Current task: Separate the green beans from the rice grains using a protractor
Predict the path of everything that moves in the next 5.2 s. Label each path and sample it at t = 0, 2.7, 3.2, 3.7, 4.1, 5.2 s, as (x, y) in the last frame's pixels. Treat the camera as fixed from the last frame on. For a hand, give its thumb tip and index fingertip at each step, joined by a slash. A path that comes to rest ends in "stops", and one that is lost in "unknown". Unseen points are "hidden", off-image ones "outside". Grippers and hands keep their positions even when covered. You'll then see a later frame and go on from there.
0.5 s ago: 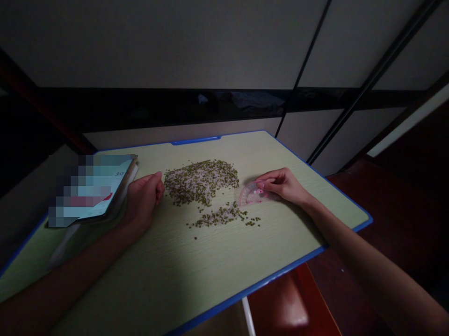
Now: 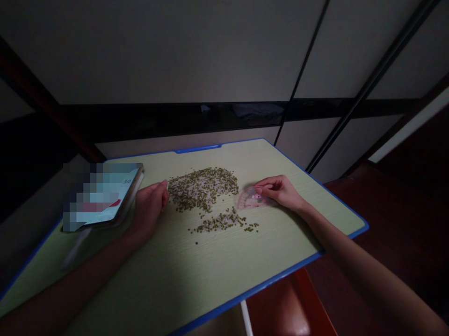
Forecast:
clear pink plastic protractor: (252, 199) (254, 198) (253, 199) (252, 194) (257, 187) (249, 206)
right hand: (255, 192)/(252, 192) (256, 191)/(254, 191) (255, 194)/(253, 192) (257, 188)/(260, 188) (264, 181)/(261, 176) (254, 205)/(259, 200)

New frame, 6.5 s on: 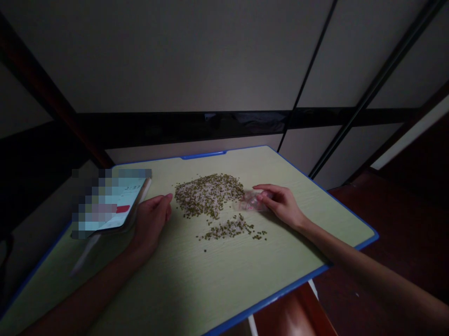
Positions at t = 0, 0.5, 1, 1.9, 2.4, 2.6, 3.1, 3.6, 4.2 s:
clear pink plastic protractor: (253, 201) (246, 204) (254, 204) (262, 206) (261, 206) (260, 206) (255, 205) (259, 207) (260, 208)
right hand: (256, 197)/(252, 192) (251, 199)/(244, 194) (261, 199)/(255, 194) (265, 201)/(259, 197) (264, 200)/(258, 196) (263, 202)/(257, 197) (261, 202)/(253, 195) (263, 204)/(256, 198) (264, 204)/(257, 199)

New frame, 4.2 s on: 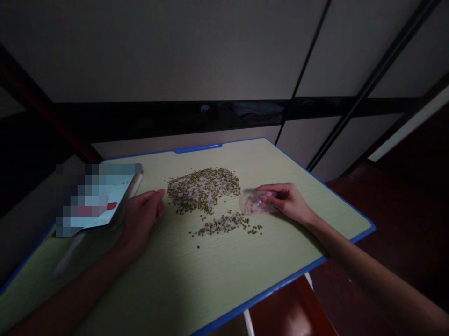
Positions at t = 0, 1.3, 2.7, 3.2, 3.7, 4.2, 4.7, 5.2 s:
clear pink plastic protractor: (256, 203) (257, 206) (256, 203) (253, 204) (255, 206) (255, 208) (253, 210) (251, 212)
right hand: (260, 199)/(253, 193) (259, 204)/(253, 198) (259, 200)/(252, 193) (256, 201)/(249, 194) (257, 203)/(251, 196) (258, 204)/(251, 200) (258, 208)/(250, 202) (257, 212)/(249, 204)

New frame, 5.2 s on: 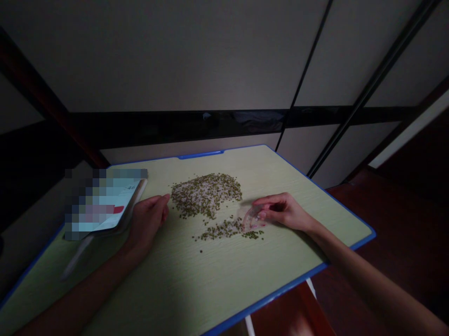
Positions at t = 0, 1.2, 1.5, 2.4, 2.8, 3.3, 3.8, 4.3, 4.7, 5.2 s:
clear pink plastic protractor: (253, 217) (258, 212) (281, 222) (267, 239) (266, 236) (259, 203) (260, 217) (258, 218) stops
right hand: (259, 217)/(251, 209) (269, 209)/(271, 207) (289, 221)/(291, 218) (274, 230)/(279, 237) (272, 227)/(276, 233) (259, 195)/(260, 196) (259, 210)/(260, 207) (257, 211)/(257, 208) stops

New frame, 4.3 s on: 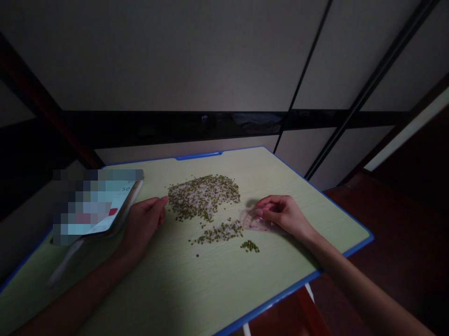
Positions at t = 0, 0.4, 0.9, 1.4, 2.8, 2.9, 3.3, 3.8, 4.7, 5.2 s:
clear pink plastic protractor: (257, 220) (257, 219) (254, 218) (257, 221) (255, 228) (254, 228) (249, 234) (255, 233) (268, 258) (253, 266)
small bunch of green beans: (250, 245) (250, 245) (250, 245) (250, 245) (250, 245) (250, 245) (250, 250) (249, 258) (250, 259) (240, 270)
right hand: (256, 214)/(255, 210) (256, 213)/(256, 210) (254, 212)/(253, 209) (256, 215)/(254, 213) (252, 223)/(250, 219) (251, 224)/(249, 220) (247, 228)/(243, 225) (251, 229)/(250, 222) (270, 243)/(279, 254) (257, 252)/(266, 263)

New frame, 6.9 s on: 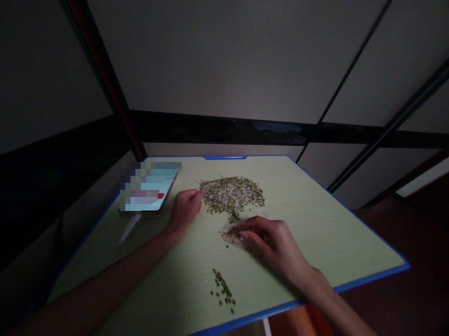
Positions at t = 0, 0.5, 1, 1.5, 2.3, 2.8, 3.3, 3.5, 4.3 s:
clear pink plastic protractor: (237, 235) (224, 250) (222, 279) (222, 306) (211, 294) (216, 318) (280, 206) (280, 197) (276, 193)
small bunch of green beans: (224, 289) (224, 289) (223, 302) (225, 326) outside outside hidden hidden hidden
right hand: (244, 232)/(238, 233) (227, 246)/(222, 244) (224, 275)/(216, 266) (223, 299)/(212, 284) (212, 292)/(202, 281) (213, 318)/(204, 302) (282, 198)/(278, 197) (283, 194)/(285, 190) (282, 190)/(285, 190)

